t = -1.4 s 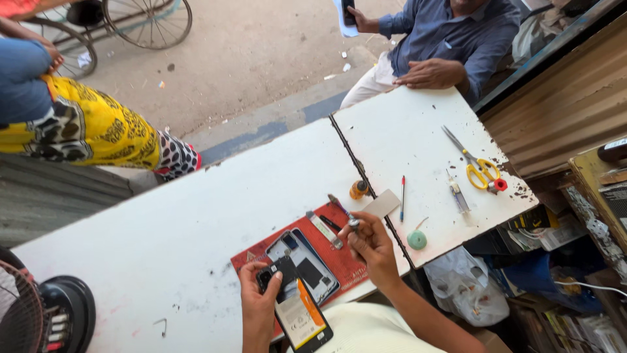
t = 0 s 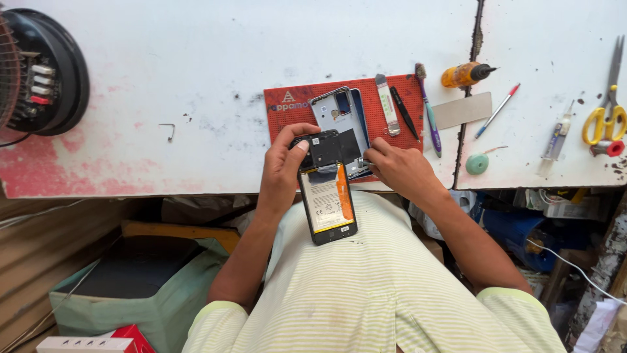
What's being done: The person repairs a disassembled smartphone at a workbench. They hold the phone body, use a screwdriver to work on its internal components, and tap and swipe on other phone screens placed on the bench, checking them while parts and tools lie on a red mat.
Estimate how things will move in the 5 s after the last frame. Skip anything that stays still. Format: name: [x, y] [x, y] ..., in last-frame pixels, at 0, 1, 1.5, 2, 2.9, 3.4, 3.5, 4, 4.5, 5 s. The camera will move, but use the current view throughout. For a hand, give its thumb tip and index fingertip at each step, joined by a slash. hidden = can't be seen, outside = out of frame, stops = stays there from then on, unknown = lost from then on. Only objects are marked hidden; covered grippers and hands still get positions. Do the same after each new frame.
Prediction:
opened smartphone body with exposed battery: [325, 188] [339, 189] [338, 184] [339, 186] [338, 187] [339, 188] [339, 188] [339, 190] [337, 190] [333, 190]
precision screwdriver with silver cap: [366, 163] [352, 145] [406, 129] [402, 150] [378, 148] [375, 163] [384, 167] [387, 159] [425, 136] [366, 169]
left hand: [306, 144]/[317, 132] [342, 152]/[348, 123] [333, 144]/[345, 127] [336, 147]/[347, 127] [337, 148]/[347, 130] [337, 148]/[348, 132] [337, 149]/[349, 132] [339, 151]/[349, 133] [332, 153]/[342, 138] [323, 153]/[333, 136]
right hand: [371, 166]/[372, 156] [359, 149]/[353, 133] [410, 130]/[440, 83] [393, 148]/[441, 151] [391, 162]/[416, 156] [370, 179]/[411, 168] [382, 166]/[397, 161] [380, 160]/[403, 157] [432, 131]/[455, 116] [378, 169]/[373, 164]

